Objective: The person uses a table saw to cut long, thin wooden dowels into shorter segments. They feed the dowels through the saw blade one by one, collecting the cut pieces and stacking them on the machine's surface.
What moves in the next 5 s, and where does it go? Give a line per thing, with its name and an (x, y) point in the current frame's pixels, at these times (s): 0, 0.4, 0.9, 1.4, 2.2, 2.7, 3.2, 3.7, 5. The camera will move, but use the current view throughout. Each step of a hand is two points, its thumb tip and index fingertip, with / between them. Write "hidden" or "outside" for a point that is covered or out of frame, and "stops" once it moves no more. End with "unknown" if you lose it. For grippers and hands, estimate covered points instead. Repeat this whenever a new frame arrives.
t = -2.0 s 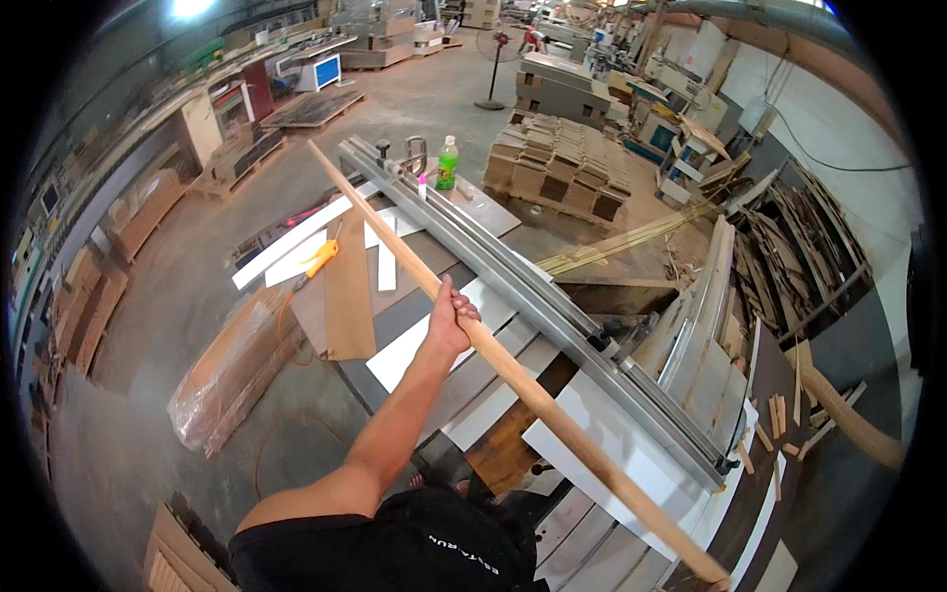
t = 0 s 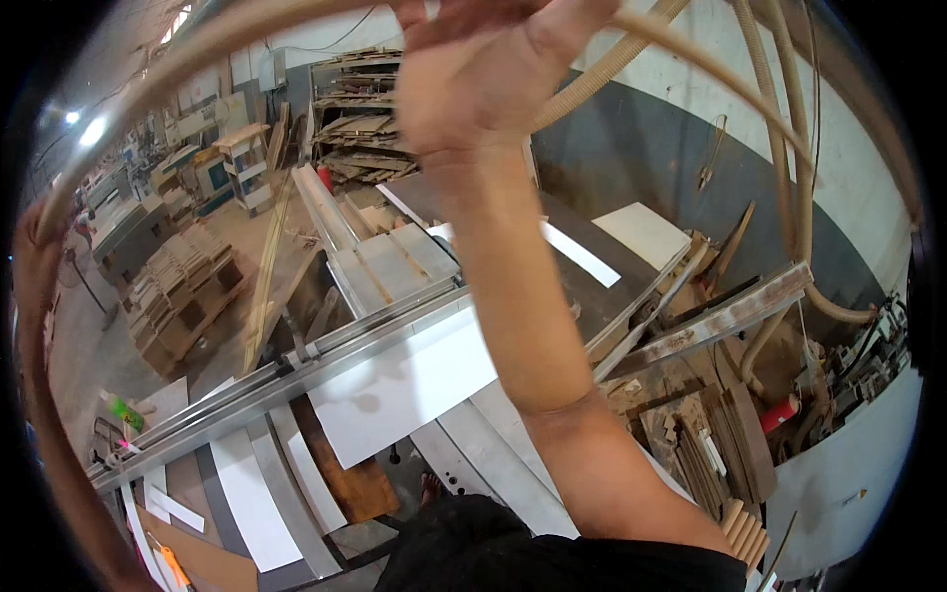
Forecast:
long wooden dowel: (333, 6) (358, 300) (433, 387) (458, 342) (447, 318) (441, 318) (438, 308) (444, 305) (449, 309)
metal flip stop with loop handle: (296, 343) (296, 343) (296, 343) (296, 343) (261, 339) (284, 369) stops
left hand: (49, 236)/(46, 237) (103, 462)/(95, 459) (233, 530)/(224, 537) (402, 396)/(394, 389) (277, 365)/(259, 361) (344, 411)/(320, 398) (378, 359)/(346, 318) (372, 359)/(347, 322) (379, 362)/(348, 321)
right hand: (627, 27)/outside (485, 217)/(484, 223) (511, 307)/(513, 311) (451, 341)/(475, 339) (450, 304)/(469, 305) (447, 302)/(466, 304) (436, 317)/(455, 313) (472, 302)/(478, 282) (493, 297)/(496, 281)

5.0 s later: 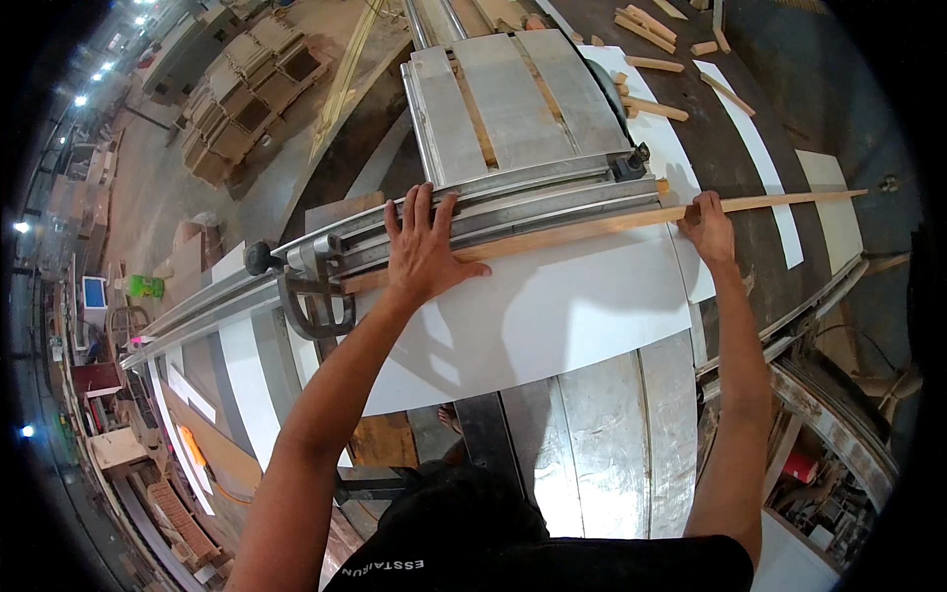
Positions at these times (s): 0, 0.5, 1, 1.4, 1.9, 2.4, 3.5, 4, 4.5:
left hand: (482, 270)/(450, 195) (481, 267)/(450, 192) (490, 258)/(448, 180) (494, 255)/(469, 187) (505, 258)/(471, 208) (498, 258)/(465, 207) (577, 235)/(551, 182) (572, 234)/(548, 184) (567, 235)/(541, 184)
right hand: (681, 221)/(695, 202) (677, 216)/(688, 198) (681, 212)/(686, 194) (684, 211)/(691, 193) (674, 211)/(682, 193) (710, 206)/(715, 187) (724, 203)/(728, 184) stops

